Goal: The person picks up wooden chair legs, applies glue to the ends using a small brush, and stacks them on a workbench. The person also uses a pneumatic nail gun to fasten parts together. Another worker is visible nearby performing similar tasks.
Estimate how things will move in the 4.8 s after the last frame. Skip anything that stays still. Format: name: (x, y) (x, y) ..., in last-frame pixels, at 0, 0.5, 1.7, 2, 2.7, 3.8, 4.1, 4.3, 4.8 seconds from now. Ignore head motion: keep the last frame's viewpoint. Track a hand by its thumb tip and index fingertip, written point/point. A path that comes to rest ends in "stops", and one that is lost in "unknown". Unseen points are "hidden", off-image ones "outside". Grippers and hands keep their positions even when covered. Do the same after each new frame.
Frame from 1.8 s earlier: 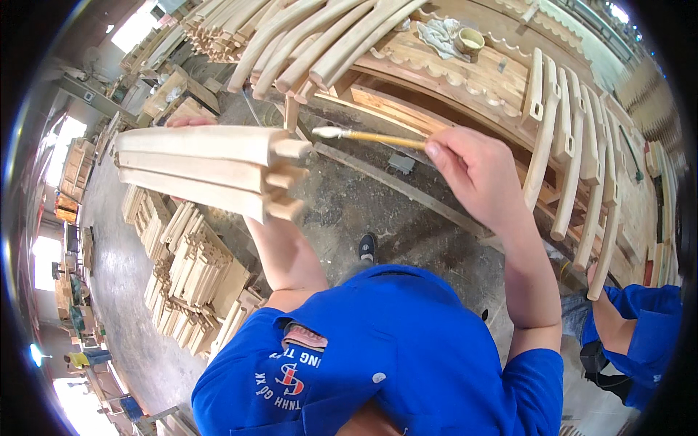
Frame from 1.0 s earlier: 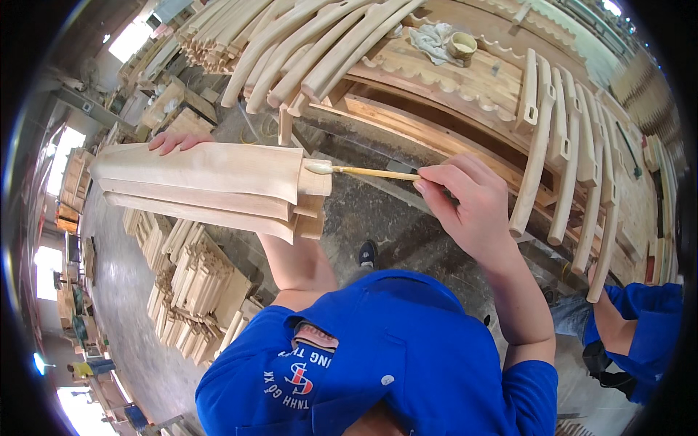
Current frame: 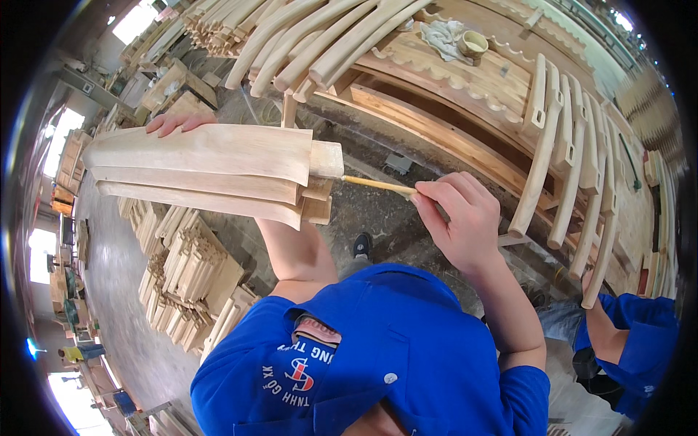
small yellow-handled glue brush: (373, 183) (366, 197) (499, 53) (490, 49) (492, 62) outside outside outside outside
bundle of curved wooden slats with tenons: (209, 170) (211, 167) (161, 21) (224, 1) outside outside outside stops
left hand: (148, 169)/(143, 123) (147, 171)/(142, 117) (196, 49)/(146, 42) (202, 24)/outside outside outside outside outside outside
right hand: (418, 196)/(427, 191) (418, 210)/(418, 202) (522, 64)/(520, 65) (510, 49)/(510, 51) (502, 76)/(503, 78) outside (480, 4)/outside (478, 8)/(478, 2) (467, 6)/(466, 1)

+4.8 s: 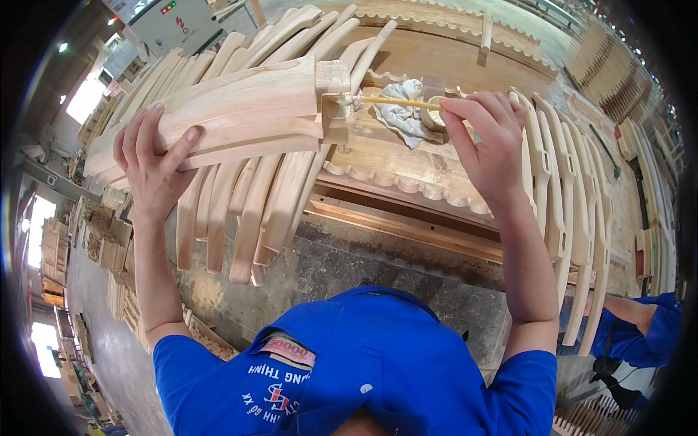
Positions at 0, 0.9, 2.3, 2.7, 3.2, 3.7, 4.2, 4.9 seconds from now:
small yellow-handled glue brush: (395, 101) (372, 115) (381, 150) (385, 183) (458, 104) (465, 115) (465, 118) (405, 231)
bundle of curved wooden slats with tenons: (221, 114) (209, 129) (249, 238) (242, 250) (205, 282) (229, 289) (275, 298) (312, 335)
left hand: (195, 145)/(200, 124) (184, 162)/(183, 133) (193, 300)/(229, 239) (188, 316)/(222, 254) (167, 313)/(204, 281) (186, 301)/(223, 281) (223, 306)/(262, 292) (274, 353)/(308, 340)
right hand: (450, 116)/(449, 111) (430, 126)/(429, 122) (437, 125)/(432, 116) (445, 137)/(439, 131) (483, 96)/(484, 97) (482, 124)/(483, 124) (481, 128)/(481, 127) (435, 208)/(440, 201)

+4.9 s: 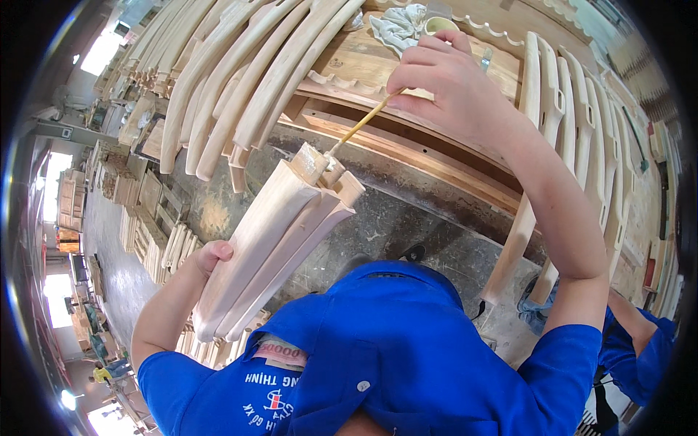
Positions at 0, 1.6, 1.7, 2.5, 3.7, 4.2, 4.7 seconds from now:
small yellow-handled glue brush: (361, 123) (348, 272) (359, 280) (601, 372) (559, 394) (565, 383) (525, 285)
bundle of curved wooden slats with tenons: (273, 242) (253, 266) (257, 266) (637, 253) hidden hidden hidden
left hand: (227, 253)/(271, 250) (202, 281)/(244, 271) (203, 280)/(244, 270) unknown
right hand: (398, 101)/(404, 94) (403, 279)/(408, 288) (412, 284)/(416, 294) (583, 389)/(583, 385) (546, 405)/(546, 401) (544, 395)/(545, 390) (505, 321)/(504, 310)

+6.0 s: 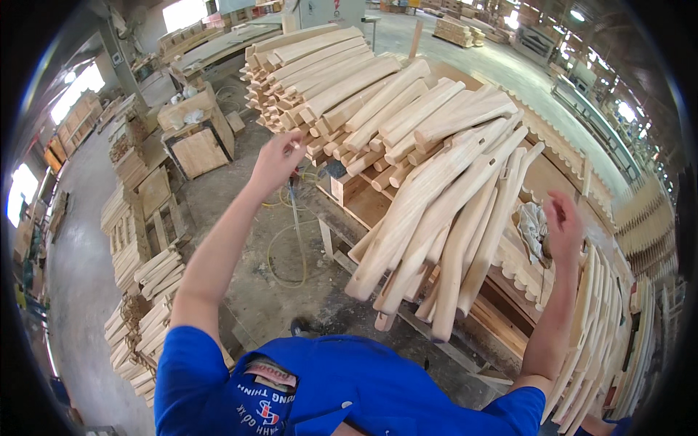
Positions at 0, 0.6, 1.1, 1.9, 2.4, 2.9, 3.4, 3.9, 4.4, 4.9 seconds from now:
bundle of curved wooden slats with tenons: (387, 104) (352, 80) (215, 103) (201, 117) (209, 139) (261, 260) (524, 379) (622, 276) (578, 211) (568, 207)
single curved wooden slat: hidden (375, 106) (375, 106) (377, 100) (340, 120) hidden hidden hidden hidden hidden
left hand: (304, 148)/(300, 136) (345, 93)/(339, 76) (213, 112)/(239, 99) (193, 135)/(219, 127) (200, 146)/(225, 141) (236, 217)/(302, 188) outside/(503, 390) (599, 352)/(613, 282) (569, 253)/(573, 207) (563, 254)/(550, 197)
right hand: (548, 204)/(551, 195) (347, 125)/(359, 115) (347, 101)/(369, 104) (329, 103)/(355, 103) (299, 149)/(313, 124) (283, 339)/(326, 287) outside/(513, 416) (619, 336)/(609, 299) (594, 239)/(580, 213) (566, 245)/(559, 230)

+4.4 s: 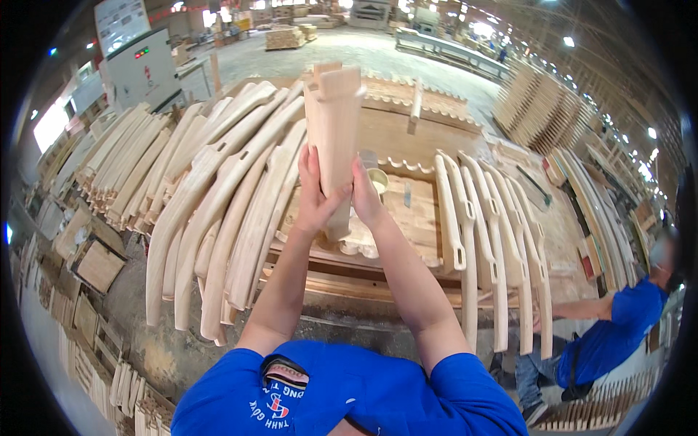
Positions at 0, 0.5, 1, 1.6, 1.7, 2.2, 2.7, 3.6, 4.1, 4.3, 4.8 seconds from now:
small yellow-handled glue brush: hidden hidden (388, 183) (390, 190) (390, 190) (389, 192) (344, 252) (318, 365) (317, 375) (315, 372) (310, 385)
bundle of curved wooden slats with tenons: (334, 142) (315, 147) (217, 190) (207, 201) (205, 199) (203, 190) (183, 260) (170, 376) (173, 376) (176, 374) (182, 373)
left hand: (348, 188)/(311, 144) (341, 193)/(288, 152) (211, 186)/(210, 176) (182, 187)/(176, 198) (180, 185)/(176, 197) (188, 172)/(170, 192) (160, 250)/(143, 263) (136, 384)/(132, 374) (136, 385)/(135, 371) (138, 386)/(139, 373) (145, 389)/(148, 373)
right hand: (358, 155)/(334, 142) (355, 180)/(351, 170) (396, 201)/(398, 202) (407, 190)/(408, 190) (408, 196)/(407, 195) (399, 206)/(401, 204) (385, 253)/(384, 244) (358, 357)/(358, 359) (357, 369)/(360, 365) (353, 371)/(355, 365) (339, 378)/(341, 374)

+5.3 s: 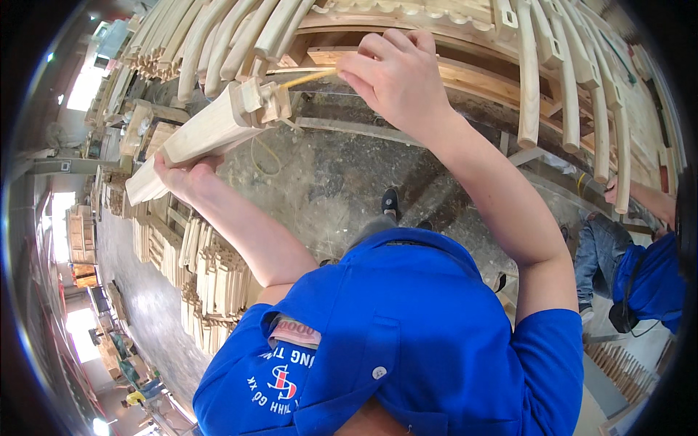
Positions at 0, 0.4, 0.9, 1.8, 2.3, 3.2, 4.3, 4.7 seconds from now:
small yellow-handled glue brush: (305, 78) (326, 93) (318, 79) (335, 132) (347, 129) (351, 149) outside outside
bundle of curved wooden slats with tenons: (203, 134) (203, 135) (208, 131) (186, 184) (191, 179) (190, 174) (160, 132) (141, 135)
left hand: (157, 151)/(172, 142) (159, 153)/(174, 144) (161, 146)/(176, 140) (127, 181)/(120, 165) (131, 169)/(123, 166) (128, 163)/(117, 159) (131, 178)/(122, 149) (127, 185)/(105, 135)
right hand: (351, 72)/(354, 74) (372, 85)/(378, 85) (360, 75)/(364, 74) (401, 136)/(396, 127) (411, 136)/(410, 126) (408, 154)/(399, 144) outside outside

